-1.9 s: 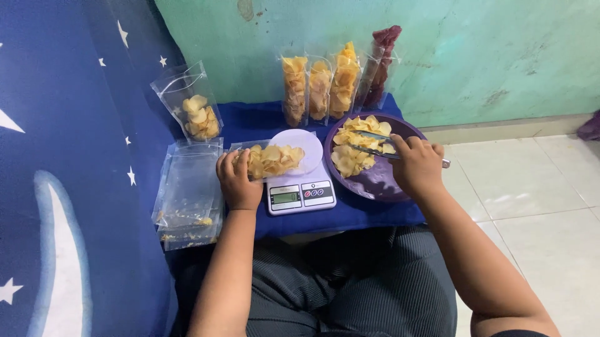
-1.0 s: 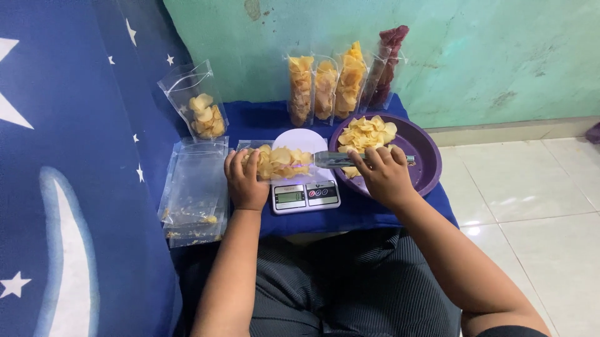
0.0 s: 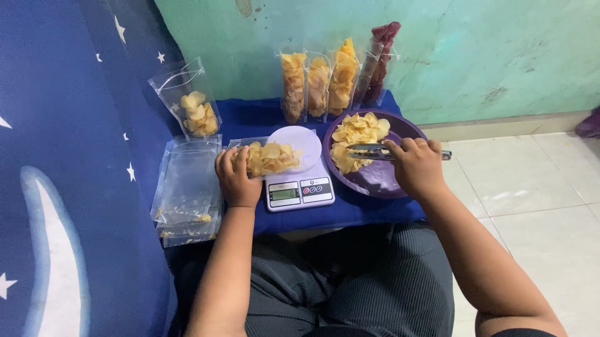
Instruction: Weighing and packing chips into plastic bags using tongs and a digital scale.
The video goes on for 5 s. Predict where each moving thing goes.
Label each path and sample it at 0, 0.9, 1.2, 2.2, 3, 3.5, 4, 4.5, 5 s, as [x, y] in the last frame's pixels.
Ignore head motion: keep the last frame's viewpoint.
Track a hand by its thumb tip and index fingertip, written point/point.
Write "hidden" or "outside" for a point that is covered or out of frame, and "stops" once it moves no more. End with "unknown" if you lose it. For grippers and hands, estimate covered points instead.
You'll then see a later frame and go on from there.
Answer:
metal tongs: [394, 153] [354, 159] [353, 158] [378, 150] [355, 155] [353, 160] [367, 153] [392, 148] [357, 159]
right hand: [396, 154]/[388, 144] [350, 158]/[345, 152] [352, 156]/[344, 151] [377, 153]/[372, 143] [354, 153]/[348, 149] [351, 161]/[346, 152] [367, 152]/[362, 149] [394, 151]/[387, 138] [360, 159]/[350, 152]

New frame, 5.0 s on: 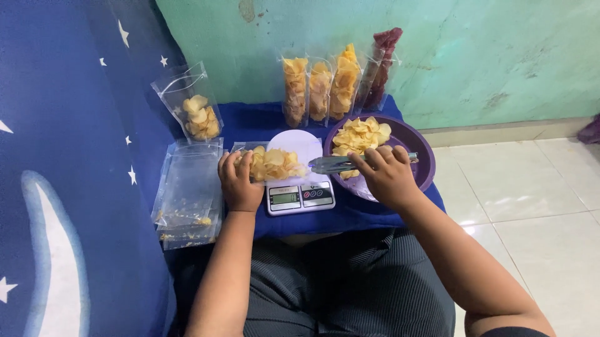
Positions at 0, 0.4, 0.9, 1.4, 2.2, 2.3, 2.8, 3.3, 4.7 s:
metal tongs: [360, 162] [350, 166] [370, 157] [401, 158] [352, 166] [350, 165] [367, 161] [399, 154] [385, 147]
right hand: [363, 162]/[353, 155] [349, 165]/[343, 159] [368, 156]/[366, 154] [400, 161]/[393, 149] [353, 172]/[349, 157] [350, 170]/[346, 157] [364, 163]/[363, 156] [400, 161]/[396, 143] [388, 149]/[380, 140]

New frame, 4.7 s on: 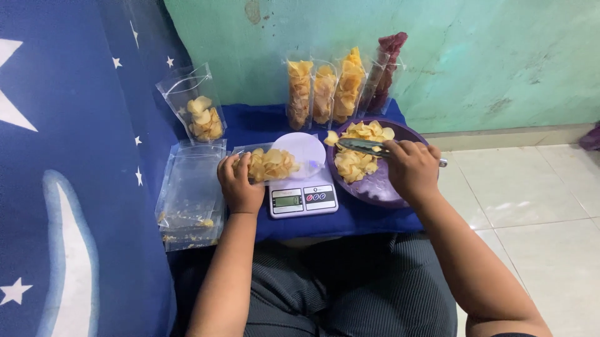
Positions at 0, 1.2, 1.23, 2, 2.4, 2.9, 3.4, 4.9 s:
metal tongs: [388, 152] [352, 170] [352, 170] [376, 162] [390, 157] [421, 159] stops
pale yellow chip: hidden hidden hidden [317, 158] [329, 153] hidden hidden hidden
right hand: [391, 153]/[383, 144] [352, 176]/[349, 165] [351, 175]/[349, 165] [375, 161]/[370, 156] [391, 158]/[387, 151] [423, 167]/[416, 151] [429, 166]/[431, 167] [425, 163]/[418, 151]

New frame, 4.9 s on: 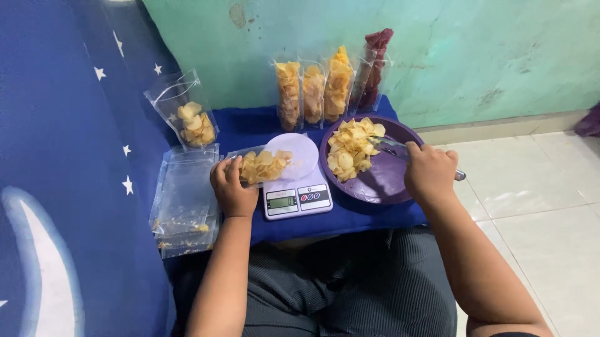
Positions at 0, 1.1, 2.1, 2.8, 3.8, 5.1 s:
clear plastic bag of chips: [262, 166] [258, 139] [288, 133] [288, 133] [287, 130] [264, 167]
metal tongs: [413, 156] [402, 158] stops
left hand: [250, 175]/[241, 157] [279, 162]/[260, 153] [240, 160]/[249, 159] [242, 161]/[251, 160] [301, 165]/[271, 140] [248, 172]/[247, 153]
right hand: [416, 158]/[408, 147] [405, 168]/[413, 153] [405, 167]/[412, 152] [406, 168]/[413, 153] [406, 167]/[414, 153] [395, 163]/[412, 155]

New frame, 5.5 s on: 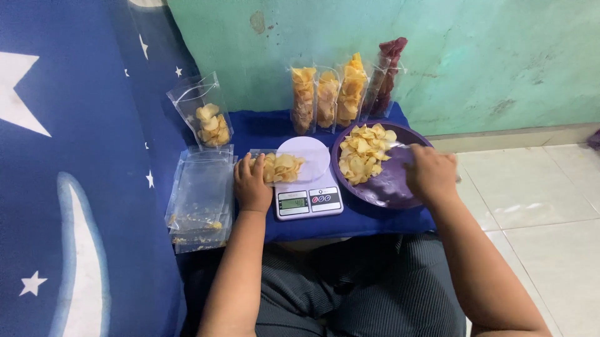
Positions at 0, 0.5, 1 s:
metal tongs: [421, 160] [355, 170] [347, 171]
right hand: [407, 165]/[411, 144] [359, 173]/[353, 164] [350, 174]/[344, 165]

